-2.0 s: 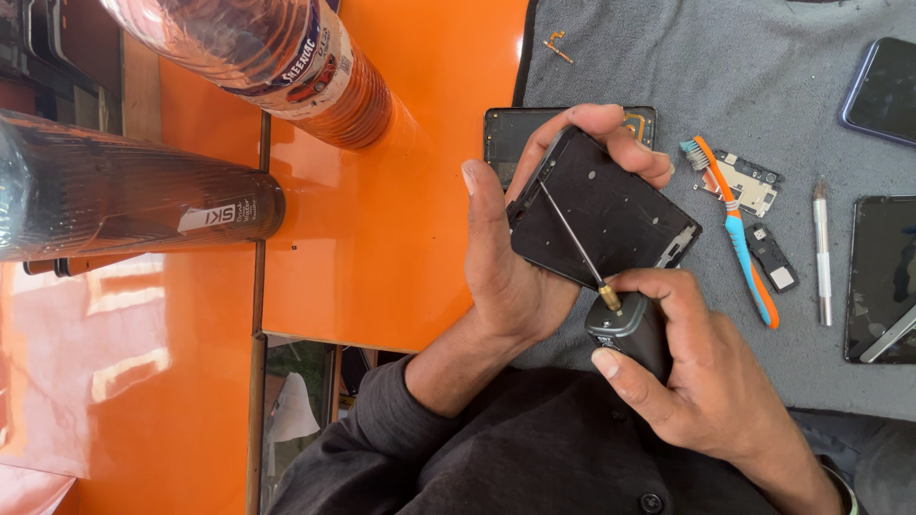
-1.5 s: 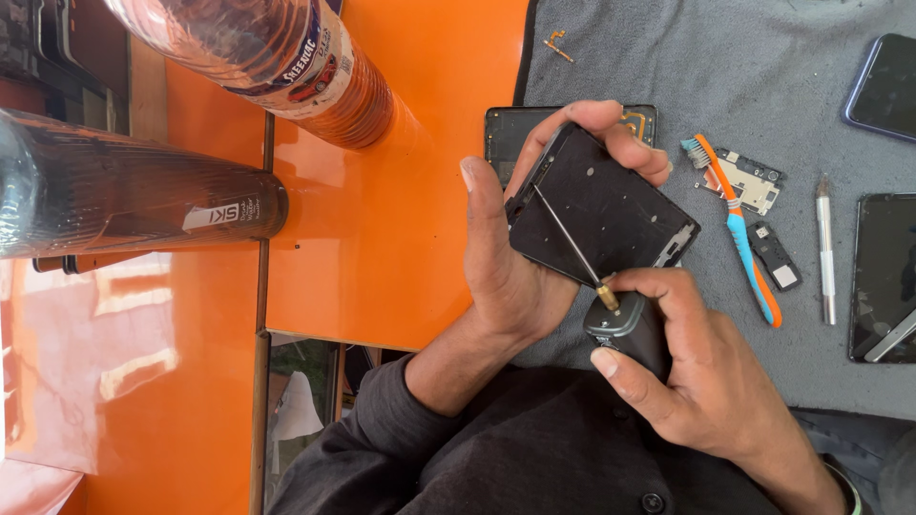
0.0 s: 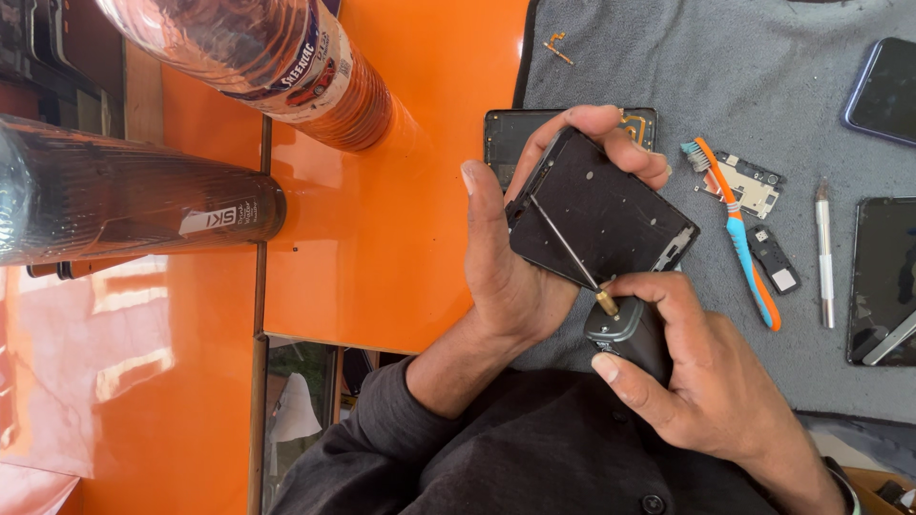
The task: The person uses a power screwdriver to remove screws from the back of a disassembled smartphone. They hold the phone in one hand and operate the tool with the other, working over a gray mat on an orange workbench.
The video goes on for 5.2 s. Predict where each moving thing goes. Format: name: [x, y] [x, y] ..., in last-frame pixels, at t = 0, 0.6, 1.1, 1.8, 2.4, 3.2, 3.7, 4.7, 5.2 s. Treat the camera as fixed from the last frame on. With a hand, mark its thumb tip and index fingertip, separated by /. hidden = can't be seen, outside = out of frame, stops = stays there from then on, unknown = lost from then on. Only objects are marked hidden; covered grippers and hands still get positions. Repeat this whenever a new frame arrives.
black phone mid-frame: [600, 213] [605, 214] [593, 271] [593, 266] [589, 261] [587, 259] [584, 251] stops
black power screwdriver with long thin bit: [624, 330] [628, 321] [661, 331] [656, 325] [647, 328] [643, 327] [632, 332] [630, 327] [632, 323]
left hand: [459, 170]/[594, 158] [465, 171]/[604, 155] [492, 158]/[620, 176] [504, 159]/[627, 175] [497, 153]/[623, 170] [495, 155]/[620, 166] [468, 162]/[615, 163] [471, 158]/[618, 161] [474, 156]/[617, 160]
right hand: [603, 361]/[625, 291] [608, 353]/[626, 283] [644, 351]/[660, 297] [638, 340]/[659, 293] [629, 347]/[647, 298] [625, 348]/[642, 294] [613, 354]/[630, 298] [610, 349]/[630, 296] [612, 342]/[631, 291]

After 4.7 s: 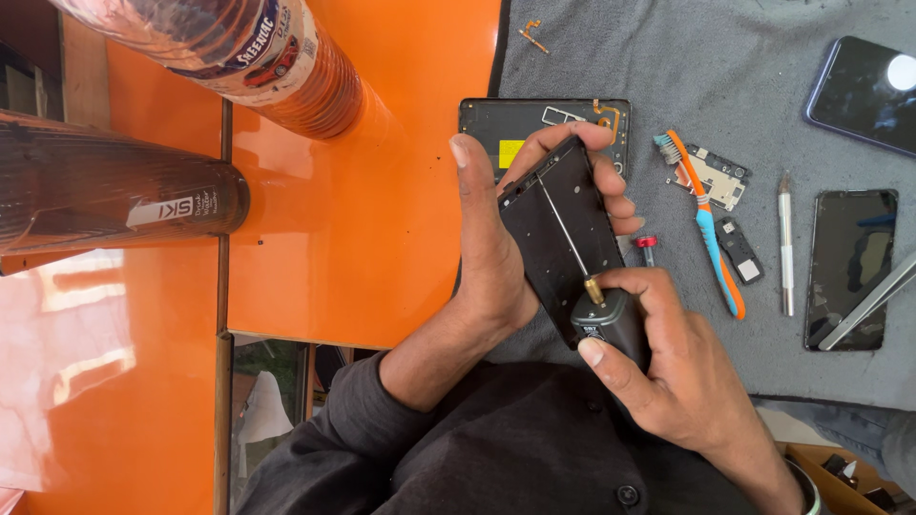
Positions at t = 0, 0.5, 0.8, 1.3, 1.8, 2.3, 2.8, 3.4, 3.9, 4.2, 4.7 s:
black phone mid-frame: [563, 240] [563, 239] [565, 238] [564, 239] [565, 237] [565, 239] [563, 241] [563, 242] [569, 247] [568, 250] [540, 288]
left hand: [445, 147]/[598, 152] [448, 145]/[597, 151] [452, 141]/[602, 151] [454, 139]/[600, 152] [433, 146]/[607, 149] [441, 145]/[602, 151] [442, 143]/[606, 153] [444, 139]/[606, 152] [453, 141]/[617, 156] [466, 126]/[618, 159] [482, 173]/[580, 194]
right hand: [588, 344]/[606, 289] [589, 337]/[608, 284] [589, 335]/[607, 282] [585, 342]/[603, 286] [579, 349]/[598, 285] [582, 351]/[599, 292] [576, 358]/[594, 294] [575, 360]/[589, 295] [581, 354]/[600, 295] [585, 359]/[603, 295] [585, 348]/[611, 295]

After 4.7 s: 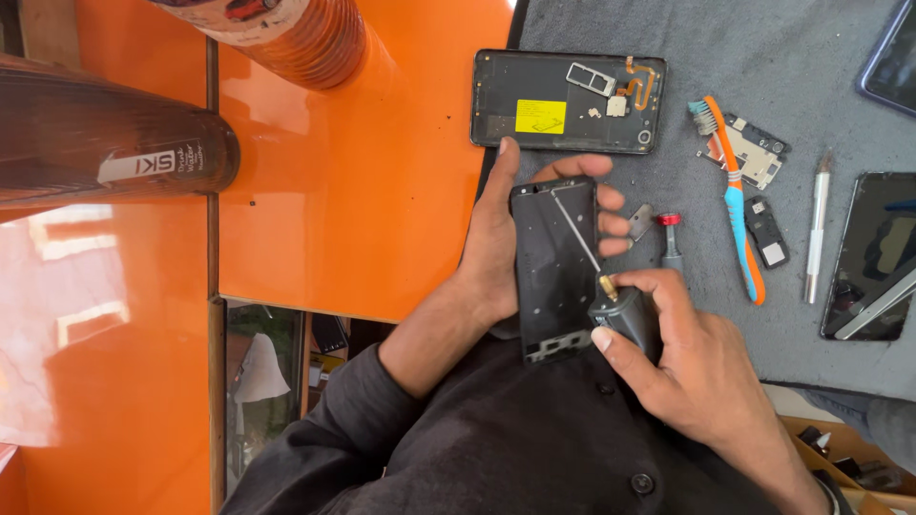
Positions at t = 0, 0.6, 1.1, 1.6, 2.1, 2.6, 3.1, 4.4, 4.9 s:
black power screwdriver with long thin bit: [624, 315] [602, 313] [604, 310] [598, 313] [596, 318] [597, 312] [596, 312] [610, 314] [622, 319]
left hand: [500, 141]/[604, 168] [484, 149]/[589, 163] [483, 150]/[590, 161] [483, 149]/[589, 160] [489, 147]/[593, 165] [487, 145]/[591, 162] [487, 145]/[592, 162] [513, 147]/[603, 187] [524, 154]/[610, 195]
right hand: [599, 331]/[629, 277] [580, 334]/[607, 281] [581, 330]/[608, 279] [576, 335]/[599, 282] [570, 340]/[593, 276] [571, 332]/[600, 278] [571, 335]/[596, 273] [582, 340]/[610, 277] [596, 347]/[620, 284]

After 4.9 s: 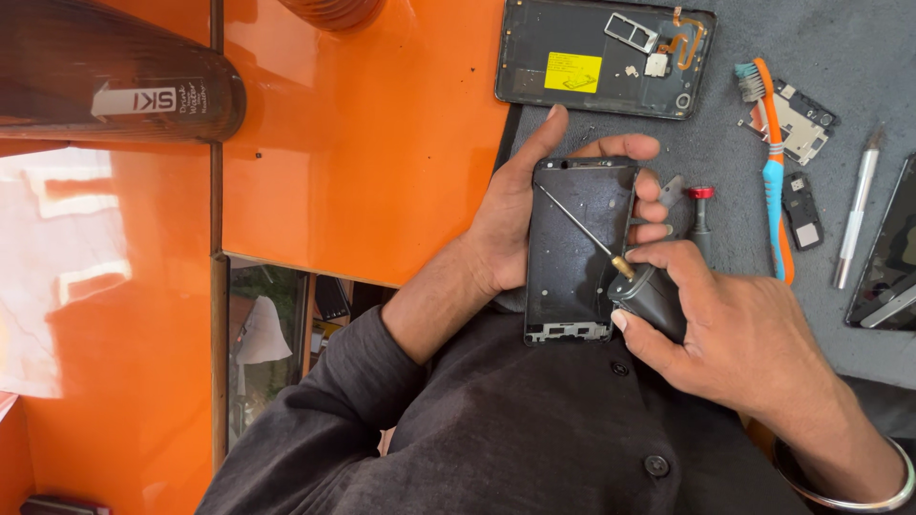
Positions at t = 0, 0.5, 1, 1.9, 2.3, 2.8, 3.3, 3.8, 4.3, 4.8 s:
black phone mid-frame: [578, 250] [576, 241] [579, 188] [677, 251] [642, 209] [601, 219] [601, 225] [600, 228] [599, 226] [594, 217]
black power screwdriver with long thin bit: [646, 292] [639, 306] [714, 292] [848, 204] [833, 226] [730, 291] [724, 299] [726, 303] [719, 313] [692, 324]
left hand: [552, 109]/[646, 156] [543, 100]/[638, 143] [490, 67]/[593, 70] [565, 134]/[710, 168] [609, 154]/[680, 143] [600, 169]/[650, 190] [608, 182]/[643, 202] [611, 189]/[639, 193] [606, 186]/[639, 199] [592, 176]/[634, 195]
right hand: [616, 320]/[646, 256] [609, 333]/[634, 265] [685, 289]/[710, 232] [796, 202]/[865, 126] [830, 219]/[831, 137] [712, 312]/[738, 243] [701, 315]/[728, 266] [704, 321]/[735, 268] [695, 328]/[724, 278] [667, 338]/[697, 288]

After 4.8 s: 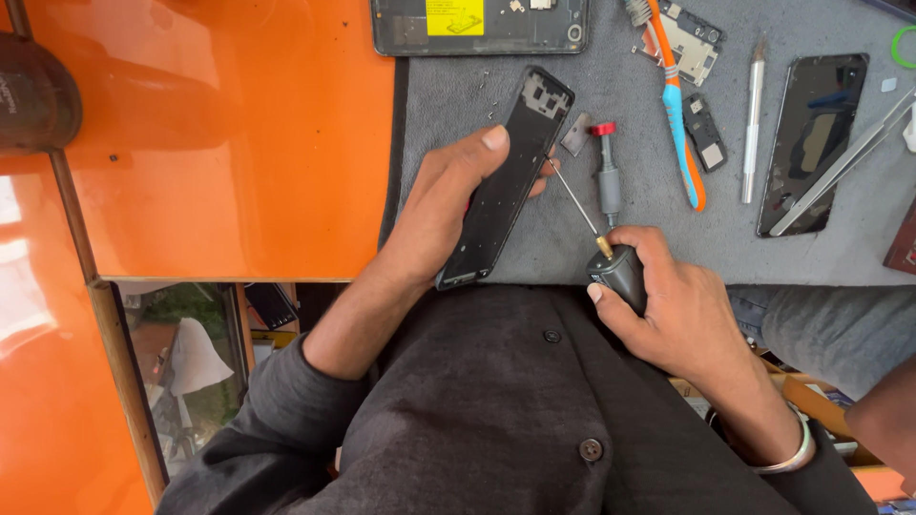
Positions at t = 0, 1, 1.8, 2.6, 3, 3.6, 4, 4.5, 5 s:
black phone mid-frame: [505, 179] [499, 170] [490, 160] [485, 157] [484, 157] [479, 156] stops
left hand: [494, 135]/[543, 150] [473, 116]/[543, 125] [459, 103]/[529, 112] [454, 107]/[523, 112] [455, 105]/[521, 111] [451, 105]/[517, 109] stops

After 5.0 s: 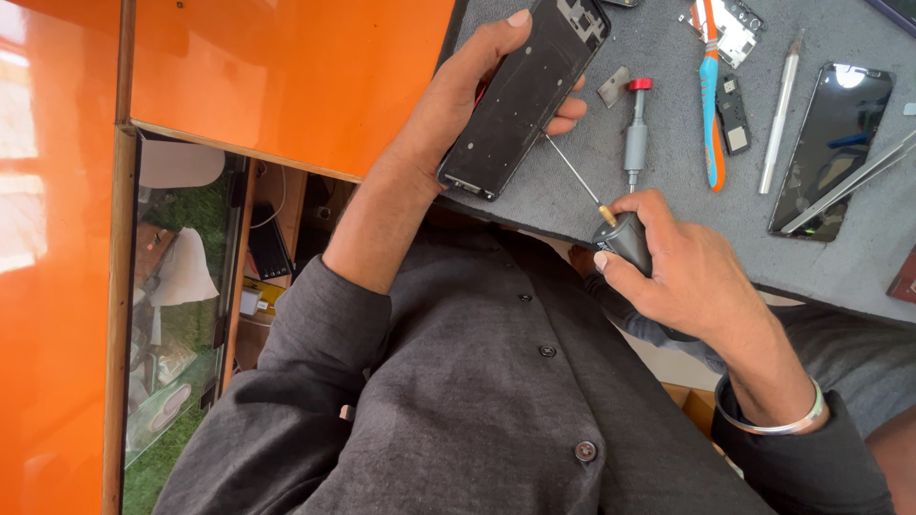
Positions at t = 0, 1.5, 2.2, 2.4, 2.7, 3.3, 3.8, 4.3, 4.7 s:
left hand: [513, 22]/[567, 57] [517, 9]/[567, 55] [517, 4]/[570, 53] [516, 6]/[568, 51] [516, 4]/[570, 49] [507, 6]/[565, 34] [501, 19]/[559, 27] [496, 15]/[558, 27] [493, 13]/[556, 26]
right hand: [603, 260]/[624, 211] [605, 262]/[624, 212] [604, 265]/[622, 215] [601, 266]/[621, 218] [600, 266]/[621, 220] [596, 267]/[614, 223] [596, 273]/[610, 228] [595, 274]/[602, 225] [595, 274]/[602, 226]

